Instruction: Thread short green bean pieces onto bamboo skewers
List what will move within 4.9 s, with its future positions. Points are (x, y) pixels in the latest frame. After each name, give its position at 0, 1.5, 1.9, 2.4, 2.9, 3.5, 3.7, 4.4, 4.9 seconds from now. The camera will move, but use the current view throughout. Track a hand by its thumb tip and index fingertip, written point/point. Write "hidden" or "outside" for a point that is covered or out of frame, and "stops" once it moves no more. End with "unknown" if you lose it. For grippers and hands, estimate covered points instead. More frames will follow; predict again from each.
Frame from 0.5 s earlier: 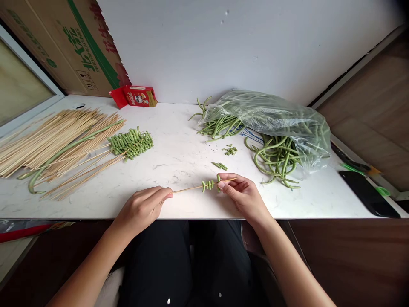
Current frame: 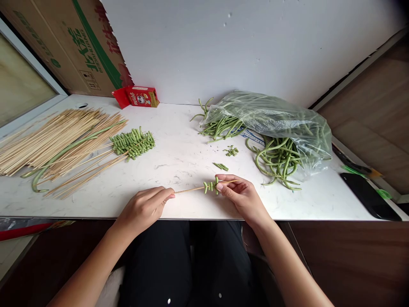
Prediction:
bamboo skewer with bean pieces: (197, 188) (194, 172) (194, 175) (199, 179) stops
short green bean piece: (217, 184) (206, 167) (207, 170) (210, 176) stops
short green bean piece: hidden (228, 156) (236, 164) (233, 167) (232, 167) (233, 168) stops
left hand: (165, 194)/(174, 197) (166, 187)/(170, 187) (167, 189)/(172, 189) (169, 192)/(174, 189) stops
right hand: (218, 185)/(216, 177) (222, 161)/(220, 161) (237, 168)/(234, 165) (235, 168)/(229, 168) (235, 168)/(229, 171) (234, 169)/(230, 173) (235, 169)/(229, 175) (232, 171)/(228, 175) (237, 170)/(233, 174)

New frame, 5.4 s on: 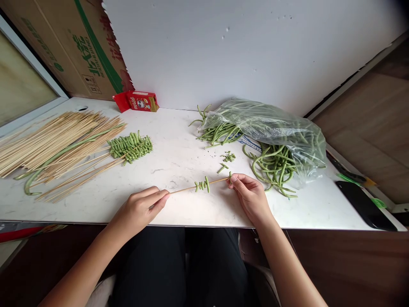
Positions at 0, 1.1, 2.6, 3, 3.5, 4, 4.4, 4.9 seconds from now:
short green bean piece: (207, 184) (207, 185) (209, 186) (210, 188) (206, 181) (204, 177) (203, 176) (206, 181)
short green bean piece: (230, 177) (228, 177) (215, 183) (212, 189) (210, 182) (207, 177) (206, 176) (209, 181)
short green bean piece: (220, 170) (220, 170) (220, 170) (220, 170) (220, 170) (225, 162) (231, 166) (232, 172)
right hand: (232, 178)/(229, 182) (228, 178)/(226, 182) (215, 184)/(215, 190) (213, 185)/(213, 191) (233, 174)/(225, 176) (225, 168)/(220, 168) (232, 171)/(230, 166) (234, 177)/(229, 174)

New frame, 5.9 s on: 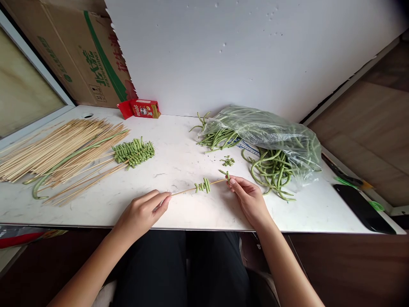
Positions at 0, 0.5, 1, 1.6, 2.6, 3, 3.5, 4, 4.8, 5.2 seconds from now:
bamboo skewer with bean pieces: (195, 188) (194, 190) (194, 191) (196, 191) (195, 193) (195, 194) (196, 198) (196, 191) stops
short green bean piece: (206, 185) (205, 187) (204, 188) (206, 188) (206, 190) (206, 191) (210, 194) (208, 188) hidden hidden
short green bean piece: (208, 185) (208, 187) (207, 188) (209, 188) (209, 190) (209, 191) (212, 194) (211, 188) hidden hidden
short green bean piece: (228, 177) (228, 179) (226, 180) (229, 183) (229, 184) (229, 184) (218, 189) (222, 183) (232, 180) (231, 180)
right hand: (230, 181)/(227, 181) (229, 184)/(227, 182) (227, 184)/(225, 183) (232, 181)/(230, 186) (230, 184)/(229, 189) (229, 185)/(228, 189) (221, 192)/(220, 193) (225, 187)/(223, 185) (234, 182)/(231, 179) (234, 181)/(231, 180)

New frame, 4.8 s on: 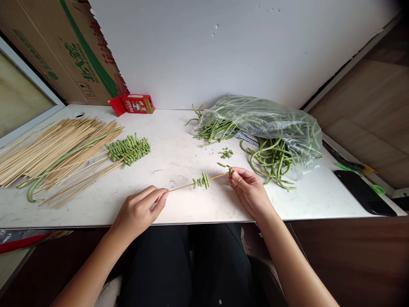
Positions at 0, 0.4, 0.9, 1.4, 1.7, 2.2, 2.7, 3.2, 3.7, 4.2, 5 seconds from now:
right hand: (233, 174)/(230, 171) (232, 173)/(229, 171) (232, 173)/(229, 172) (232, 172)/(229, 172) (231, 173)/(228, 173) (230, 173)/(227, 176) (230, 174)/(227, 177) (230, 174)/(228, 176) (229, 175)/(226, 177) (227, 176)/(226, 180) (227, 176)/(225, 180)

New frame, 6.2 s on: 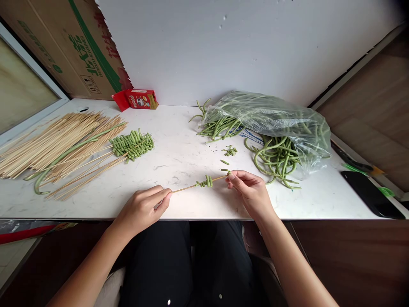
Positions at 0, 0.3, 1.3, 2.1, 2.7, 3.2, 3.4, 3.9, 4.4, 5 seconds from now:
short green bean piece: (228, 173) (227, 173) (225, 174) (215, 180) (215, 182) (211, 173) (210, 171) hidden hidden hidden
short green bean piece: (224, 162) (224, 162) (224, 162) (224, 162) (224, 162) (224, 162) (226, 160) (231, 163) (231, 169) (233, 170)
left hand: (167, 197)/(173, 198) (168, 198)/(174, 197) (168, 196)/(173, 198) (168, 195)/(173, 192) (167, 196)/(174, 191) (166, 192)/(172, 187) stops
right hand: (229, 175)/(227, 177) (228, 175)/(226, 177) (224, 178)/(223, 180) (215, 180)/(216, 189) (214, 180)/(216, 189) (235, 165)/(227, 169) (226, 163)/(225, 161) (232, 167)/(228, 164) (234, 173)/(229, 171) (234, 173)/(231, 171)

